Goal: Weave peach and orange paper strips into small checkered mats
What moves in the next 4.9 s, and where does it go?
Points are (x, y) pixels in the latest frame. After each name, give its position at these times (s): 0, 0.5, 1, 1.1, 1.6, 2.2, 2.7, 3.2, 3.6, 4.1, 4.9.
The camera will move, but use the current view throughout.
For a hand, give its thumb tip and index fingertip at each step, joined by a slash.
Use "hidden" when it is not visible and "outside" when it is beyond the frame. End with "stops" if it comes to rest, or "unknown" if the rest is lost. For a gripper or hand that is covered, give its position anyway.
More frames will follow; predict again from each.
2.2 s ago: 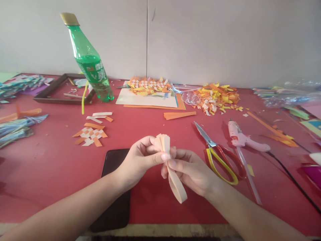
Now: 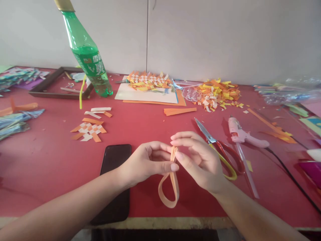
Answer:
bundle of peach and orange paper strips: (171, 177) (171, 177) (170, 177) (171, 176) (171, 177) (171, 185) (169, 180) (167, 176) stops
left hand: (180, 174)/(174, 154) (180, 176)/(176, 156) (180, 171)/(178, 156) (180, 170)/(178, 156) (180, 168)/(178, 156) (180, 168)/(179, 163) (176, 161)/(169, 154) (175, 154)/(166, 155) (175, 154)/(165, 153) (176, 156)/(166, 155) (175, 158)/(166, 155)
right hand: (178, 153)/(173, 144) (178, 153)/(174, 147) (179, 154)/(173, 145) (180, 152)/(174, 139) (181, 152)/(173, 143) (173, 151)/(172, 143) (174, 148)/(175, 144) (174, 150)/(173, 147) (172, 148)/(172, 145) (172, 152)/(169, 149) (188, 161)/(170, 137)

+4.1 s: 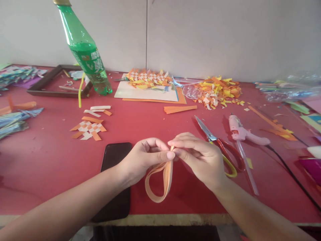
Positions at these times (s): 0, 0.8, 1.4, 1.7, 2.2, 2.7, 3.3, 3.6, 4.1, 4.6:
bundle of peach and orange paper strips: (167, 173) (166, 173) (167, 171) (167, 172) (168, 168) (163, 147) (157, 128) (158, 127) (158, 128) (159, 130)
left hand: (177, 154)/(166, 153) (176, 156)/(166, 153) (175, 154)/(166, 151) (174, 154)/(165, 151) (172, 150)/(164, 150) (154, 129)/(150, 135) (138, 113)/(130, 114) stops
right hand: (173, 150)/(170, 147) (189, 159)/(171, 135) (190, 162)/(171, 135) (191, 161)/(170, 137) (182, 157)/(175, 128) (161, 166)/(171, 145) (174, 142)/(182, 139) (175, 140)/(183, 137) (175, 146)/(176, 140) (182, 143)/(174, 142)

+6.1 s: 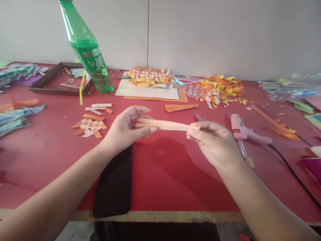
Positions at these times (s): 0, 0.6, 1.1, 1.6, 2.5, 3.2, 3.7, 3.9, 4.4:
bundle of peach and orange paper strips: (163, 125) (170, 121) (170, 122) (169, 125) (168, 130) (171, 126) stops
left hand: (157, 129)/(149, 112) (149, 116)/(148, 109) (148, 115)/(147, 113) (148, 116)/(146, 113) (149, 116)/(148, 114) (149, 117)/(145, 117) (148, 115)/(144, 113) stops
right hand: (189, 131)/(194, 126) (194, 127)/(197, 121) (184, 131)/(189, 123) (184, 137)/(190, 131) (185, 141)/(188, 146) (191, 134)/(193, 134) (189, 134)/(189, 132) (192, 134)/(191, 126) (190, 136)/(195, 128)

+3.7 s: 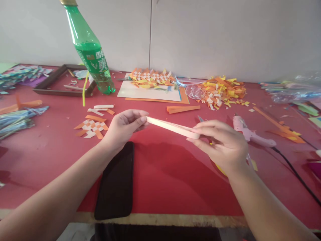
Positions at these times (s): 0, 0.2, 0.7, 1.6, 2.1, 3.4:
bundle of peach and orange paper strips: (173, 127) (175, 127) (174, 126) (175, 121) (173, 122) (190, 154)
left hand: (150, 117)/(146, 115) (151, 117)/(147, 114) (148, 116)/(147, 114) (143, 120)/(147, 117) (146, 118)/(146, 118) (203, 145)/(202, 167)
right hand: (191, 136)/(191, 134) (194, 136)/(194, 129) (192, 138)/(197, 130) (199, 125)/(200, 121) (198, 126)/(198, 121) unknown

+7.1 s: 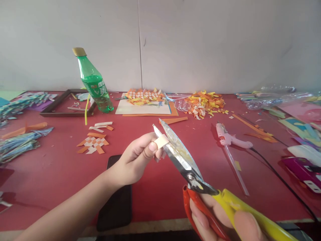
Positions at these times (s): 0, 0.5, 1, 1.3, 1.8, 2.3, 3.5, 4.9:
bundle of peach and orange paper strips: (159, 144) (157, 145) (153, 140) (151, 143) (142, 162) (145, 165) (139, 179) (144, 174)
scissors with yellow and red handles: hidden hidden (187, 178) (184, 170) (204, 137) (208, 135) stops
left hand: (155, 143)/(159, 162) (153, 146)/(156, 164) (149, 141)/(153, 158) (146, 143)/(148, 159) (141, 138)/(136, 145) (147, 141)/(144, 148) (156, 154)/(153, 157) (157, 156)/(152, 165)

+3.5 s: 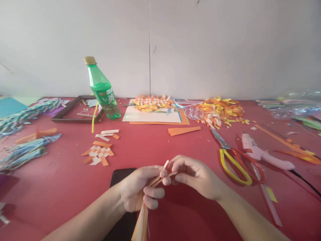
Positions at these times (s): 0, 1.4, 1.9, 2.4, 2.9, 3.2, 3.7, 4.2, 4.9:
bundle of peach and orange paper strips: (145, 204) (151, 197) (159, 185) (166, 226) (156, 204) (156, 201) (159, 204) stops
left hand: (165, 172)/(161, 176) (166, 175)/(160, 185) (156, 155)/(163, 157) (170, 168)/(171, 183) (177, 175)/(170, 173) (176, 173)/(168, 170) (175, 170)/(167, 167) (175, 170)/(168, 169) (177, 173)/(169, 171)
right hand: (172, 175)/(174, 174) (175, 172)/(178, 171) (188, 162)/(188, 158) (176, 174)/(176, 167) (173, 169)/(174, 164) (173, 168)/(173, 162) (173, 166)/(172, 164) (175, 170)/(175, 167) (174, 169)/(178, 170)

